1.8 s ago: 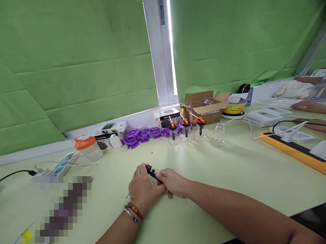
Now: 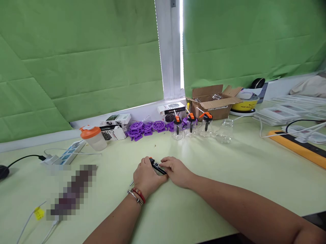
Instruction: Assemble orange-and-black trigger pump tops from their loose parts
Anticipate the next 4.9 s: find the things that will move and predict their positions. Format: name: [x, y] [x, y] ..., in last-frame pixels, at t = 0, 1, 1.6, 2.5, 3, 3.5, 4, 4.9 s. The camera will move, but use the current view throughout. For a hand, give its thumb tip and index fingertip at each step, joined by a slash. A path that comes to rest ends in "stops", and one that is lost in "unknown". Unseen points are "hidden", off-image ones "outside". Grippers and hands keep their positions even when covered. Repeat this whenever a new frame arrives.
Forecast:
black pump head with metal spout: [152, 162] [153, 162] [153, 162] [137, 160] [142, 159] [136, 161] [136, 159] [133, 160]
orange trigger lever: [150, 159] [151, 159] [150, 158] [135, 156] [140, 155] [135, 158] [133, 161] [130, 168]
black pump tube: [161, 170] [161, 170] [161, 170] [146, 168] [152, 166] [166, 165] [168, 158] [171, 157]
left hand: [166, 173]/[153, 163] [165, 172]/[153, 163] [166, 173]/[153, 162] [152, 171]/[137, 159] [155, 169]/[142, 158] [150, 164]/[136, 161] [149, 163]/[134, 154] [163, 163]/[165, 166]
right hand: [166, 169]/[157, 167] [166, 169]/[157, 169] [167, 168]/[158, 168] [161, 167]/[158, 161] [154, 164]/[155, 165] [165, 166]/[165, 166] [168, 158]/[166, 160] [168, 156]/[169, 160]

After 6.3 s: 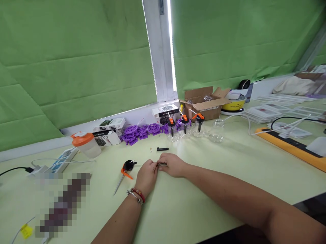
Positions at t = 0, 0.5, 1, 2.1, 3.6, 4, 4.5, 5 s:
black pump head with metal spout: [129, 165] [129, 165] [129, 165] [129, 165] [129, 165] [129, 165] [127, 165] [148, 170]
orange trigger lever: [126, 174] [126, 174] [126, 174] [126, 174] [126, 174] [126, 174] [130, 177] [149, 166]
small metal spring: [161, 164] [162, 155] [163, 147] [161, 146] [161, 147] hidden hidden hidden
left hand: [157, 166]/[159, 170] [153, 166]/[153, 159] [154, 167]/[154, 160] [155, 168]/[155, 161] [155, 168]/[155, 161] [155, 169]/[156, 161] [131, 161]/[123, 162] [143, 175]/[148, 160]
right hand: [160, 165]/[158, 165] [161, 156]/[160, 156] [165, 148]/[164, 149] [164, 146]/[163, 147] [164, 145]/[159, 144] [164, 147]/[158, 147] [163, 144]/[158, 142] [155, 164]/[152, 161]

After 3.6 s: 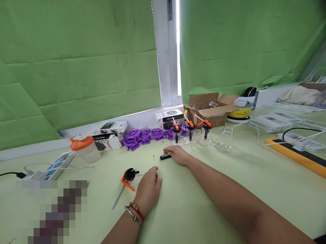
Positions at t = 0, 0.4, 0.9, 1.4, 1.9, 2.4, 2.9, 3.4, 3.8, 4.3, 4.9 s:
black pump head with metal spout: [130, 174] [130, 174] [129, 174] [152, 181] [165, 193] [157, 212] [133, 168] [142, 170] [152, 178] [114, 173] [106, 174]
orange trigger lever: [126, 184] [126, 184] [131, 188] [154, 177] [157, 191] [149, 207] [133, 188] [145, 185] [160, 178] [163, 167] [129, 164]
thin metal rod: hidden hidden hidden [157, 188] [171, 201] [157, 167] [153, 165] [148, 164] [145, 162] stops
left hand: [159, 179]/[159, 171] [160, 180]/[160, 170] [133, 170]/[124, 170] [146, 187]/[152, 170] [159, 199]/[165, 178] [158, 217]/[163, 194] [137, 173]/[137, 164] [145, 174]/[142, 163] [155, 184]/[156, 171] [117, 167]/[116, 168] [115, 168]/[108, 171]
right hand: [169, 153]/[163, 151] [168, 155]/[162, 154] [168, 152]/[162, 149] [160, 175]/[156, 171] [163, 185]/[171, 188] [161, 164]/[162, 168] [146, 169]/[144, 170] [150, 177]/[150, 184] [158, 184]/[161, 184] [160, 169]/[163, 172] [134, 169]/[132, 169]

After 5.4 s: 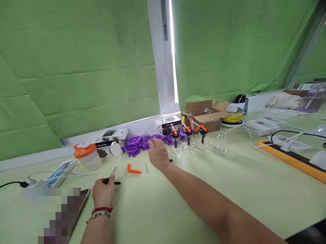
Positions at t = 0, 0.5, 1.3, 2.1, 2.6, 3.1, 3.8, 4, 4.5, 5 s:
orange-and-black trigger pump top: [176, 135] [175, 135] [152, 180] [150, 187] [147, 186] [149, 184] [135, 181] [138, 181] [141, 182] [147, 194]
clear bottle: [176, 146] [176, 145] [165, 186] [169, 187] [166, 185] [168, 181] [193, 144] [203, 153] [205, 149] [205, 150]
left hand: [114, 175]/[106, 179] [114, 174]/[100, 176] [157, 177]/[155, 179] [147, 173]/[150, 186] [143, 173]/[148, 182] [147, 175]/[149, 184] [133, 170]/[138, 178] [135, 170]/[140, 178] [137, 172]/[144, 176] [149, 178]/[151, 190]
right hand: [150, 151]/[149, 142] [173, 141]/[177, 134] [165, 189]/[158, 177] [178, 196]/[171, 175] [178, 199]/[169, 172] [178, 187]/[170, 169] [194, 157]/[201, 143] [201, 160]/[208, 150] [202, 155]/[211, 149] [198, 157]/[199, 153]

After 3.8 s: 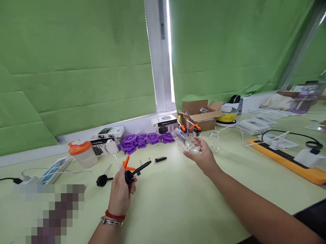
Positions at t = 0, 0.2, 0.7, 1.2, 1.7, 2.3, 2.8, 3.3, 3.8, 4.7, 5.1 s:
orange-and-black trigger pump top: [129, 177] [132, 177] [134, 179] [139, 190] [140, 203] [139, 200] [139, 201] [139, 204] [137, 204] [144, 180] [147, 168]
clear bottle: [186, 142] [196, 151] [199, 148] stops
small brass nozzle tip: hidden hidden hidden hidden [158, 174] [159, 172] [158, 174] [156, 155] [151, 159] stops
left hand: [127, 167]/[132, 175] [129, 167]/[134, 175] [130, 169]/[137, 173] [142, 174]/[144, 186] [150, 187]/[144, 201] [150, 188]/[144, 200] [150, 187]/[143, 200] [150, 190]/[143, 202] [149, 190]/[140, 201] [137, 170]/[145, 173] [155, 187]/[142, 162]
right hand: [187, 155]/[194, 141] [194, 157]/[201, 148] [196, 153]/[205, 148] [190, 155]/[191, 151] [157, 169]/[161, 175] [157, 168]/[162, 176] [157, 174]/[159, 173] [157, 156]/[158, 157] [154, 160]/[151, 160] [160, 184]/[163, 190] [160, 176]/[161, 192]

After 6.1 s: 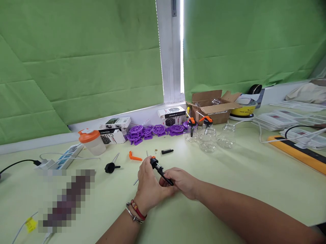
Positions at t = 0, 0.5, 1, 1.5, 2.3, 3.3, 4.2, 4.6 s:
left hand: [173, 185]/[152, 157] [168, 183]/[153, 159] [172, 183]/[151, 158] [170, 183]/[152, 160] [168, 179]/[153, 164] [167, 176]/[154, 167] stops
right hand: [164, 176]/[162, 187] [162, 177]/[160, 185] [163, 175]/[163, 183] [162, 176]/[163, 183] [162, 174]/[158, 177] [167, 174]/[158, 171] stops

